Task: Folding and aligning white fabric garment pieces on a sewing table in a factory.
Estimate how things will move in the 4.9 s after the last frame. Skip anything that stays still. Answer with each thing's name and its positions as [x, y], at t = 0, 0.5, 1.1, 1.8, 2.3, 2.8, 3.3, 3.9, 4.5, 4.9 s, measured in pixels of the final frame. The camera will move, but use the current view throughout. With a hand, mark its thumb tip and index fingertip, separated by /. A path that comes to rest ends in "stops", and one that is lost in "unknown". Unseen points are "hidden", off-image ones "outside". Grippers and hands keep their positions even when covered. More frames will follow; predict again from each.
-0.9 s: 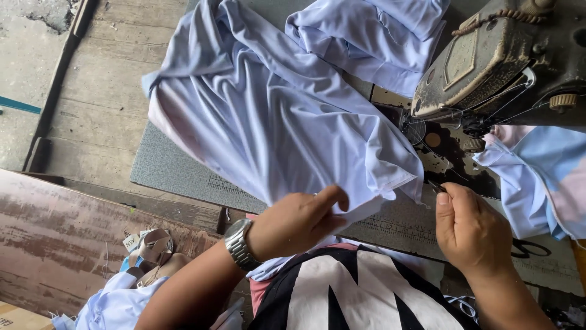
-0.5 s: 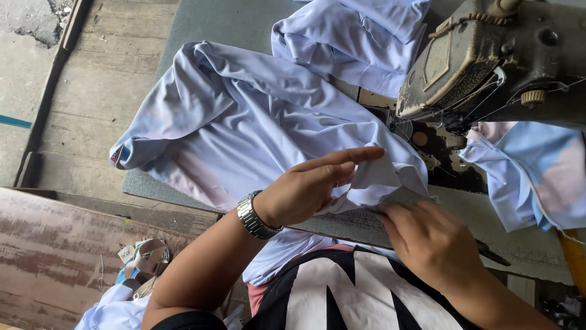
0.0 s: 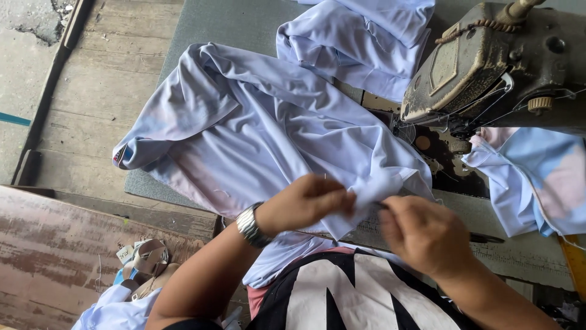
white shirt with pink and blue panels: [270, 138] [250, 138] [234, 134] [240, 153] [243, 149] [260, 162] [287, 181] [244, 195] [281, 154] [282, 155]
large black scissors: [449, 227] [438, 224] [503, 189] [501, 183] stops
left hand: [350, 202]/[351, 212] [196, 158]/[155, 139] [297, 197]/[297, 203] [282, 220]/[262, 175] [246, 222]/[258, 206] [252, 209]/[242, 175] [226, 177]/[221, 148] [99, 194]/[76, 201] [285, 120]/[279, 89] [283, 120]/[275, 93]
right hand: [383, 213]/[392, 201] [360, 224]/[368, 201] [449, 172]/[465, 158] [332, 160]/[327, 137] [332, 214]/[317, 203] [365, 258]/[362, 219] [393, 243]/[410, 189] [370, 287]/[353, 259] [365, 161]/[361, 142] [365, 163]/[362, 146]

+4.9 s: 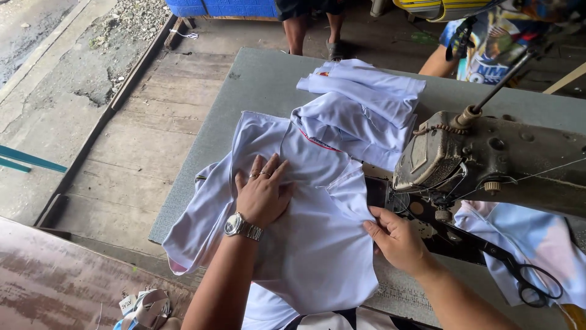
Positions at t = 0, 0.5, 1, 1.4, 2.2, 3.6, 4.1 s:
white shirt with pink and blue panels: [291, 215] [289, 216] [288, 216] [288, 216] [273, 208] [210, 211] [212, 212]
left hand: [294, 185]/[288, 162] [293, 186]/[287, 164] [292, 186]/[287, 164] [292, 186]/[287, 165] [355, 244]/[344, 236] [117, 192]/[96, 170] [145, 84]/[149, 63]
right hand: [366, 227]/[364, 211] [366, 228]/[364, 212] [366, 228]/[363, 214] [366, 228]/[365, 212] [353, 229]/[357, 211] [297, 178]/[292, 167] [246, 306]/[228, 289]

